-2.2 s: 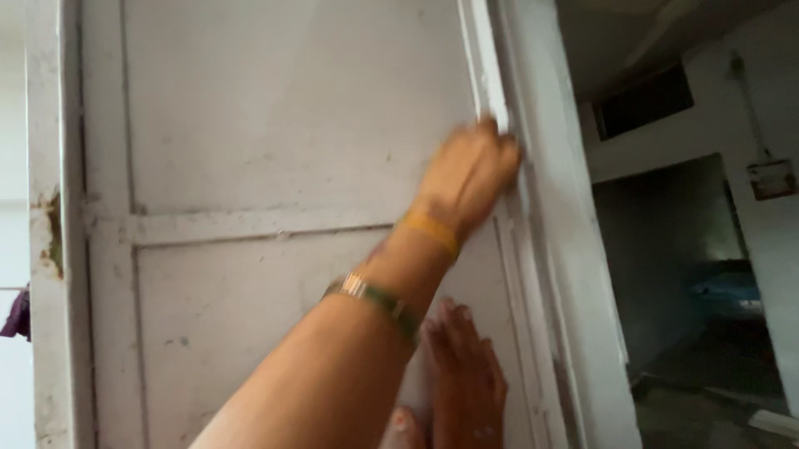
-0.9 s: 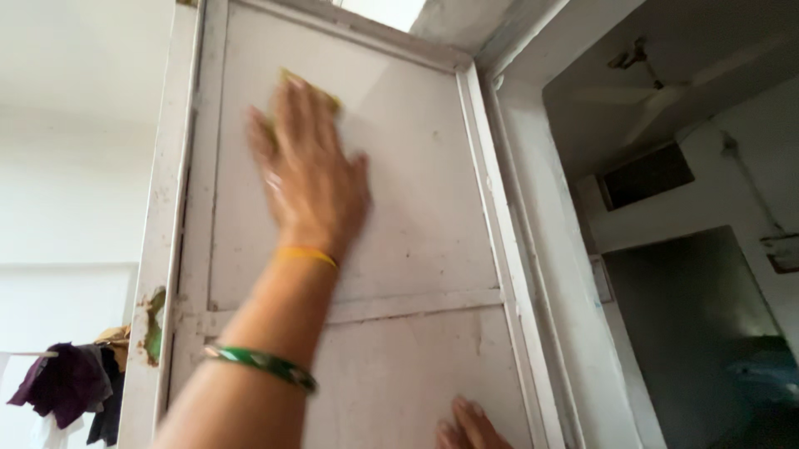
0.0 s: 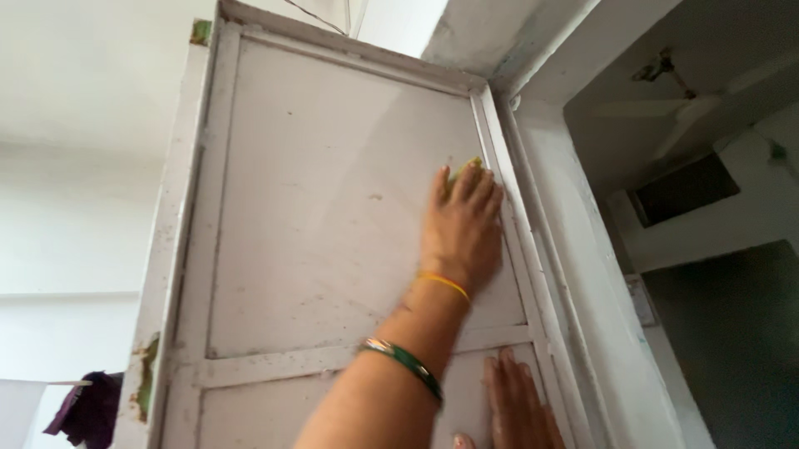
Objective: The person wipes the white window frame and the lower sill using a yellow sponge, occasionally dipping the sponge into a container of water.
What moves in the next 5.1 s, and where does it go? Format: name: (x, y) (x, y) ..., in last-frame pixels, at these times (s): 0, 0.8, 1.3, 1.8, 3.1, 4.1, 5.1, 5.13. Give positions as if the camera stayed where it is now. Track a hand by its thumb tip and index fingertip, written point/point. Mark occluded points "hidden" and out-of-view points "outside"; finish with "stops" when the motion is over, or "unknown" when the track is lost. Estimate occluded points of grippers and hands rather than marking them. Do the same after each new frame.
yellow and green sponge: (466, 177) (401, 272) (161, 98) (133, 270) outside (155, 192) (178, 267) (177, 294)
left hand: (484, 217)/(489, 175) (425, 327)/(444, 277) (172, 131)/(167, 71) (166, 292)/(114, 216) outside/(82, 405) (169, 232)/(140, 147) (164, 317)/(151, 225) (164, 345)/(151, 249)
right hand: (459, 429)/(494, 362) (434, 416)/(467, 352) (419, 420)/(449, 359) (254, 414)/(293, 323) (257, 411)/(290, 310) (258, 400)/(289, 309) (274, 395)/(304, 306) (275, 396)/(305, 307)

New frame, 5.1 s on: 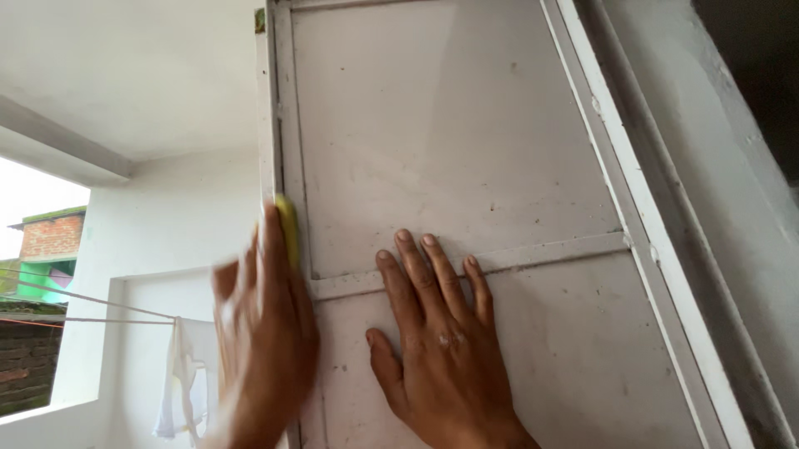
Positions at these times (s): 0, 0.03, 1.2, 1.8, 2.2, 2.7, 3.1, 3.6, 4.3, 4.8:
yellow and green sponge: (286, 232) (288, 252) (276, 139) (271, 378) (280, 287) (353, 442) (475, 439) outside hidden hidden
left hand: (285, 270)/(260, 201) (288, 291)/(262, 220) (276, 171)/(263, 103) (279, 437)/(254, 346) (316, 351)/(351, 270) outside/(439, 447) outside/(487, 425) outside unknown
right hand: (373, 331)/(389, 257) (374, 332)/(389, 257) (376, 365)/(387, 283) outside/(393, 365) outside outside outside unknown

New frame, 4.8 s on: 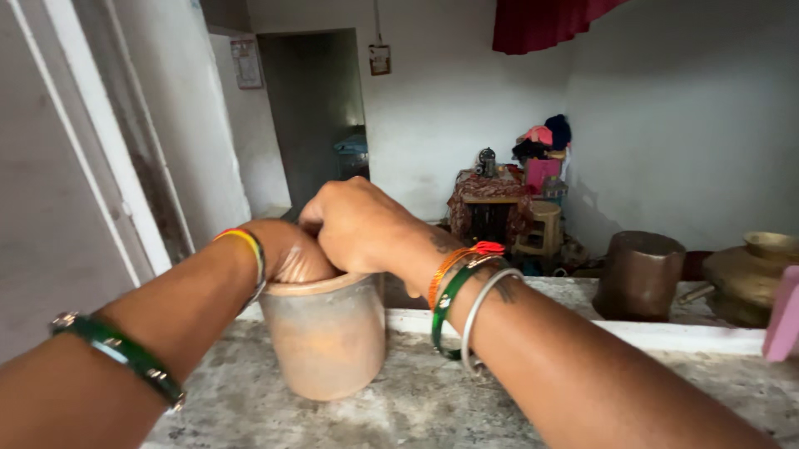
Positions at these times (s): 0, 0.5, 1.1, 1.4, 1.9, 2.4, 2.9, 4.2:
yellow and green sponge: hidden hidden hidden hidden hidden (358, 262) (344, 230) outside
left hand: (357, 289)/(344, 288) (356, 294)/(345, 292) (354, 299)/(348, 295) (357, 296)/(351, 294) (340, 316)/(363, 298) (344, 307)/(353, 290) (346, 243)/(338, 246) outside
right hand: (333, 236)/(299, 230) (329, 235)/(303, 232) (328, 236)/(306, 238) (337, 216)/(317, 210) (344, 230)/(354, 234) (372, 237)/(380, 242) (353, 209)/(374, 263) unknown

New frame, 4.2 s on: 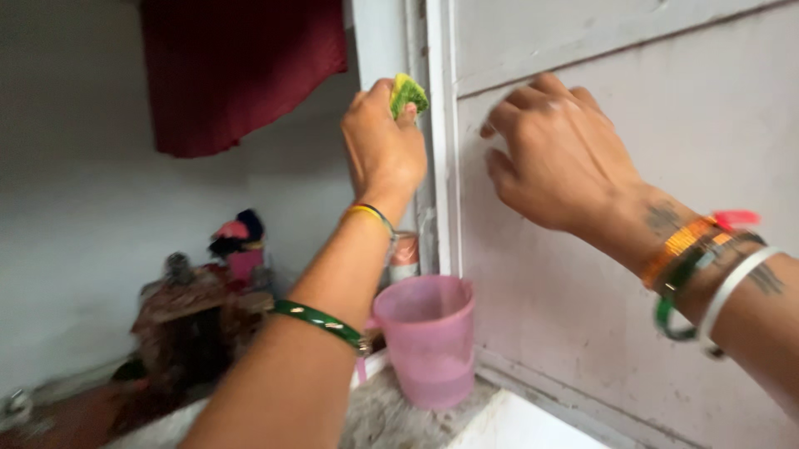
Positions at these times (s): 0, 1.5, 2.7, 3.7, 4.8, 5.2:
yellow and green sponge: (406, 97) (523, 140) (190, 346) hidden hidden hidden
pink plastic mug: (427, 340) (427, 340) outside (233, 410) stops
left hand: (418, 114)/(406, 90) (570, 156)/(542, 109) (238, 324)/(215, 333) (89, 400)/(34, 374) outside outside
right hand: (499, 160)/(498, 141) (645, 118)/(644, 69) outside (169, 441)/(193, 422) outside outside

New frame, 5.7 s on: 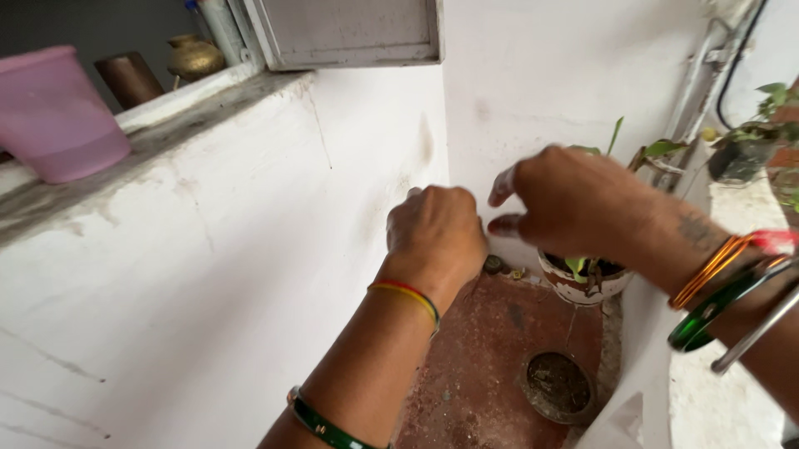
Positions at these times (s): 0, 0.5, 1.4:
left hand: (473, 236)/(458, 245) (475, 386)/(456, 367) outside
right hand: (501, 236)/(500, 209) (503, 402)/(520, 336) outside

